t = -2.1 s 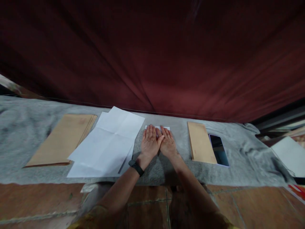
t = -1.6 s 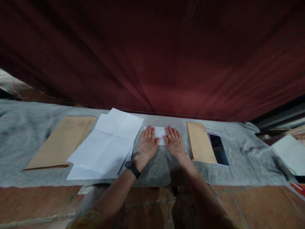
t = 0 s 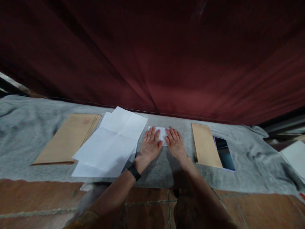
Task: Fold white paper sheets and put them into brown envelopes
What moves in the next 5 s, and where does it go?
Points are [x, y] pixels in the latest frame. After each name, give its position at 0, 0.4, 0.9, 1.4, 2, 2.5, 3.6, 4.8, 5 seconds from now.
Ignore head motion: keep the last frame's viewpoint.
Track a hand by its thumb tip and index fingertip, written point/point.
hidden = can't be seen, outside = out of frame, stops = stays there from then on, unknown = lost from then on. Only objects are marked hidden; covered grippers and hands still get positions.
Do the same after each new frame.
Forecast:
small folded white paper: [160, 137] [160, 136] [161, 136] [162, 135] [164, 135] [177, 127] [167, 142] stops
left hand: [161, 142]/[159, 131] [160, 143]/[156, 132] [157, 143]/[155, 132] [157, 143]/[155, 132] [158, 144]/[155, 132] [164, 137]/[166, 135] [156, 140]/[155, 134] [163, 166]/[159, 152] [164, 169]/[158, 153]
right hand: [166, 139]/[166, 130] [171, 138]/[172, 129] [174, 137]/[174, 135] [171, 139]/[172, 140] [170, 140]/[171, 139] [178, 140]/[173, 132] [162, 146]/[161, 136] [164, 146]/[157, 139] [163, 146]/[157, 139]

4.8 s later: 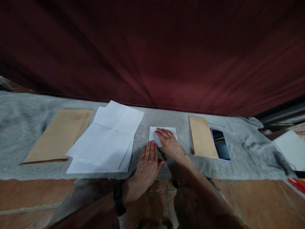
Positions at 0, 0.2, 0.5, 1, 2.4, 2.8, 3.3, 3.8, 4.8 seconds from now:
left hand: [161, 160]/[156, 146] [161, 162]/[156, 147] [162, 162]/[155, 148] [163, 161]/[155, 147] [161, 158]/[158, 145] [170, 159]/[166, 141] [174, 164]/[168, 143] [168, 158]/[170, 145] [159, 141]/[159, 128]
right hand: [161, 140]/[154, 133] [160, 140]/[154, 133] [154, 143]/[148, 137] [153, 137]/[147, 131] [169, 144]/[167, 134] [170, 144]/[167, 134] [170, 142]/[167, 133] [161, 144]/[159, 134] [164, 143]/[163, 133]

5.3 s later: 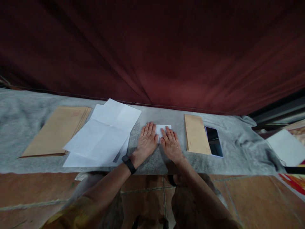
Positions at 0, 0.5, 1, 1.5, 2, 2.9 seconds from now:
left hand: [156, 136]/[155, 126] [157, 138]/[152, 126] [154, 138]/[153, 127] [153, 139]/[153, 130] [149, 141]/[150, 130] [162, 158]/[162, 143]
right hand: [162, 140]/[162, 130] [166, 139]/[168, 130] [156, 136]/[157, 127] [159, 137]/[161, 127] [163, 137]/[165, 128] [166, 138]/[167, 128]

